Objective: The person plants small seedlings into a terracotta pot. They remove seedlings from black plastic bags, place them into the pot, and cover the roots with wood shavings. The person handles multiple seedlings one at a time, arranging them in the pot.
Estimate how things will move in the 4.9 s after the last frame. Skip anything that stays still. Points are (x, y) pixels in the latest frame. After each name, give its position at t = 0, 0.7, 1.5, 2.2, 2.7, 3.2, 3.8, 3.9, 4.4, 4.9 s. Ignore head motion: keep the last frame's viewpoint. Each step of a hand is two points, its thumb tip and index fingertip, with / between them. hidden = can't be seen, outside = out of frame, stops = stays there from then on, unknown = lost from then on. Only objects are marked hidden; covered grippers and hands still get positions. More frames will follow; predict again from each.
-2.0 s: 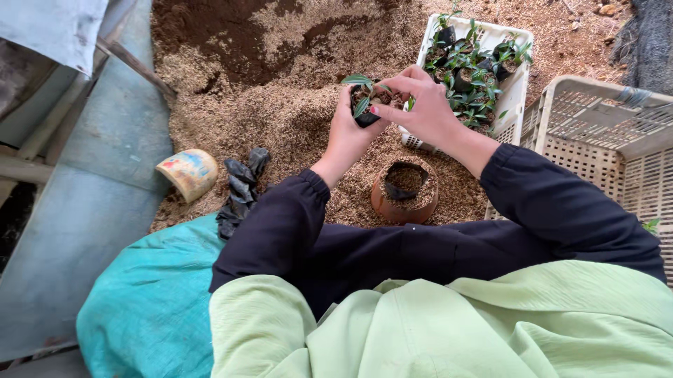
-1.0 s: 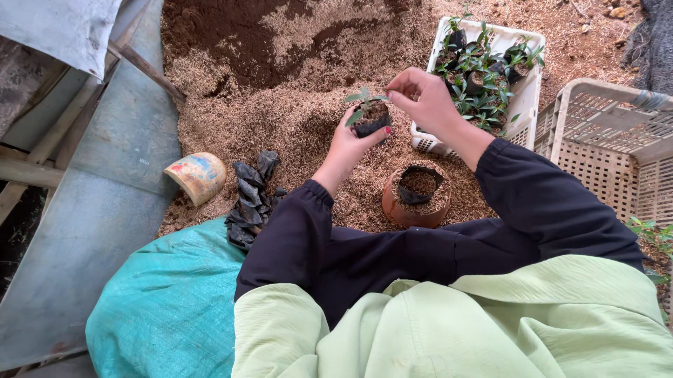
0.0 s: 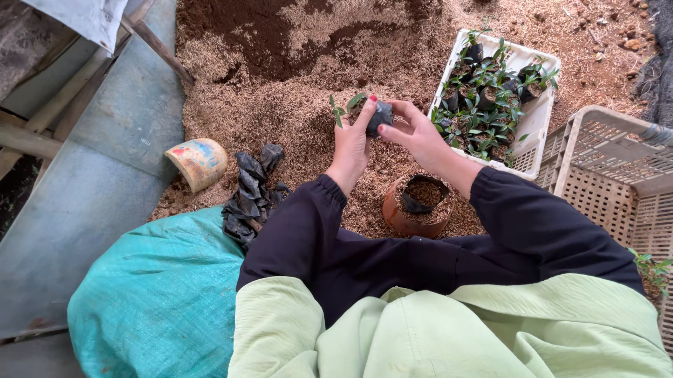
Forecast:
green seedling with soil root ball: (360, 112) (357, 114) (352, 123) (349, 106) (352, 112) (356, 140) (392, 175) (390, 172) (382, 167) (377, 159)
small black plastic seedling bag: (380, 117) (373, 116) (354, 121) (356, 99) (443, 62) hidden hidden hidden hidden hidden
larger black plastic planting bag: (423, 195) (423, 195) (423, 195) (423, 195) (423, 195) (423, 195) (409, 202) (406, 203) (407, 202) (411, 205)
left hand: (371, 104)/(366, 97) (357, 101)/(363, 100) (328, 107)/(355, 105) (326, 97)/(355, 86) (327, 102)/(353, 96) (344, 121)/(359, 122) (388, 155)/(397, 159) (385, 152)/(394, 156) (374, 146)/(387, 151) (367, 139)/(379, 143)
right hand: (381, 132)/(384, 103) (378, 140)/(387, 103) (366, 127)/(370, 118) (366, 81)/(373, 78) (469, 45)/(474, 45) outside (422, 200)/(410, 197) (417, 203)/(403, 199) (410, 211)/(404, 205) (414, 213)/(408, 211)

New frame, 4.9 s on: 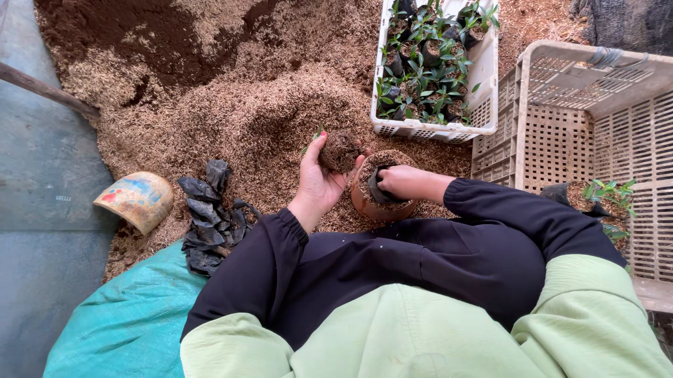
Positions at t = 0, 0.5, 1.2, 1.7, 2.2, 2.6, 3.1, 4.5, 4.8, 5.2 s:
green seedling with soil root ball: (338, 151) (328, 150) (334, 155) (381, 171) (382, 170) (383, 171) (388, 177) (392, 175) stops
left hand: (322, 134)/(336, 133) (313, 129)/(329, 128) (312, 132)/(333, 131) (372, 154)/(373, 159) (375, 175)/(373, 167) (373, 186)/(371, 177) (374, 188)/(373, 176) (382, 185)/(380, 177) stops
right hand: (389, 190)/(384, 188) (396, 188)/(395, 185) (362, 147)/(350, 131) (401, 170)/(387, 159) (397, 177)/(389, 161) (398, 179)/(394, 168) (402, 177)/(397, 166) (397, 181)/(393, 168) (398, 183)/(402, 176) (397, 194)/(394, 172)

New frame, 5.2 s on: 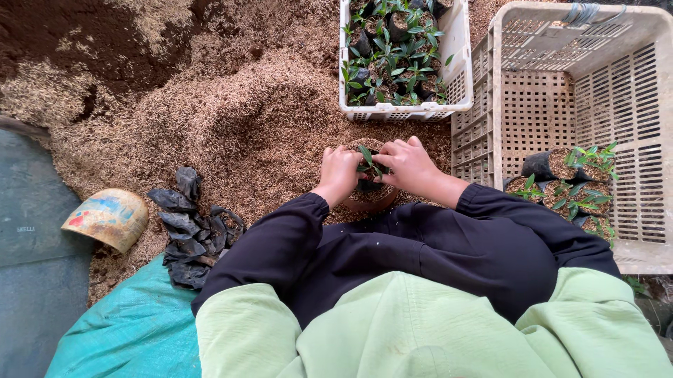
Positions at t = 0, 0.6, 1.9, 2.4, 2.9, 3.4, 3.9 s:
left hand: (364, 175)/(363, 164) (367, 175)/(365, 164) (275, 189)/(278, 179) (292, 180)/(284, 172) (296, 172)/(297, 170) (348, 158)/(356, 146) (351, 147)/(350, 145)
right hand: (380, 181)/(376, 159) (380, 178)/(378, 159) (285, 167)/(281, 152) (309, 210)/(296, 190) (311, 146)/(308, 140) (379, 124)/(378, 124) (385, 124)/(384, 125)

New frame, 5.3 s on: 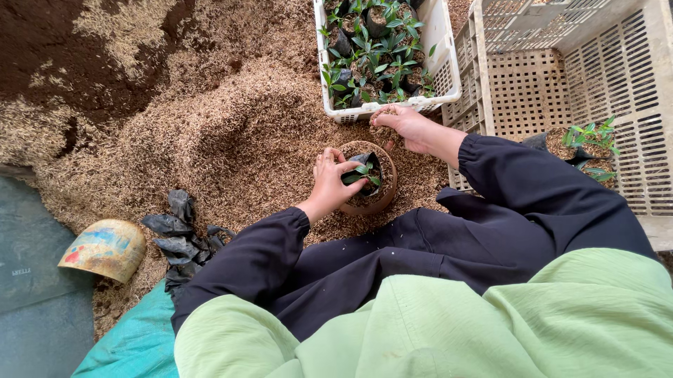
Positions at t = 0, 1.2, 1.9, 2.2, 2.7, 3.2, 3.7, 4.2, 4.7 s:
right hand: (374, 120)/(373, 119) (371, 173)/(359, 161) (371, 170)/(358, 165) (377, 171)/(362, 161) (388, 148)/(377, 143) (392, 189)/(369, 159) (380, 157)/(373, 147) (379, 145)/(367, 145) (388, 189)/(384, 146)

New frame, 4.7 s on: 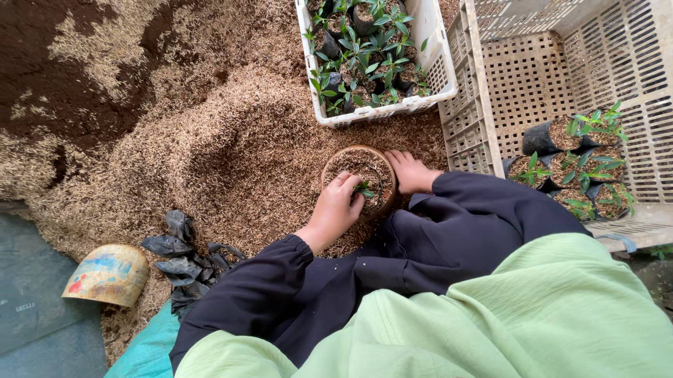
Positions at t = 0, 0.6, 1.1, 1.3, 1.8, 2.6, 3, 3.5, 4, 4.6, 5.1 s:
green seedling with soil root ball: (363, 190) (368, 190) (371, 190) (369, 189) (360, 184) (377, 189) (382, 191) (379, 190) (373, 190) (373, 192) (356, 185)
left hand: (360, 195)/(361, 183) (362, 194)/(364, 183) (361, 194)/(364, 184) (361, 191)/(363, 181) (357, 187)/(357, 177) (374, 197)/(375, 179) (373, 207)/(381, 181) (384, 209)/(381, 174) (373, 199)/(375, 183) (366, 197)/(371, 185) (363, 187)/(362, 179)
right hand: (390, 189)/(382, 146) (398, 190)/(391, 182) (362, 171)/(350, 165) (379, 175)/(360, 170) (380, 204)/(366, 199) (342, 151)/(337, 152) (330, 169)/(316, 144) (326, 166)/(308, 156) (355, 171)/(344, 168) (369, 177)/(348, 182) (388, 205)/(376, 198)

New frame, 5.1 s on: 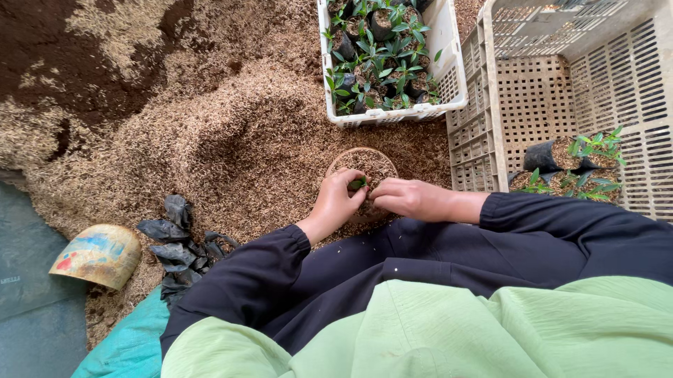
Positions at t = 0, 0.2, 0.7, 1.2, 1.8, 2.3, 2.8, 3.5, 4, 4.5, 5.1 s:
green seedling with soil root ball: (359, 186) (362, 190) (374, 190) (362, 179) (364, 184) stops
left hand: (365, 188)/(364, 181) (365, 193)/(367, 185) (371, 194)/(373, 185) (368, 181)/(367, 173) (368, 190)/(370, 179) (342, 191)/(353, 165) (342, 210)/(355, 184) (347, 207)/(359, 198) (348, 205)/(359, 199) (342, 206)/(358, 188) (364, 170)/(369, 165)
right hand: (388, 208)/(377, 200) (385, 185)/(376, 177) (372, 178)/(358, 179) (386, 212)/(370, 203) (392, 183)/(379, 177) (383, 165)/(367, 165) (394, 194)/(384, 182) (384, 208)/(373, 198) (387, 198)/(376, 197) (395, 196)/(383, 186) (382, 176)/(377, 173)

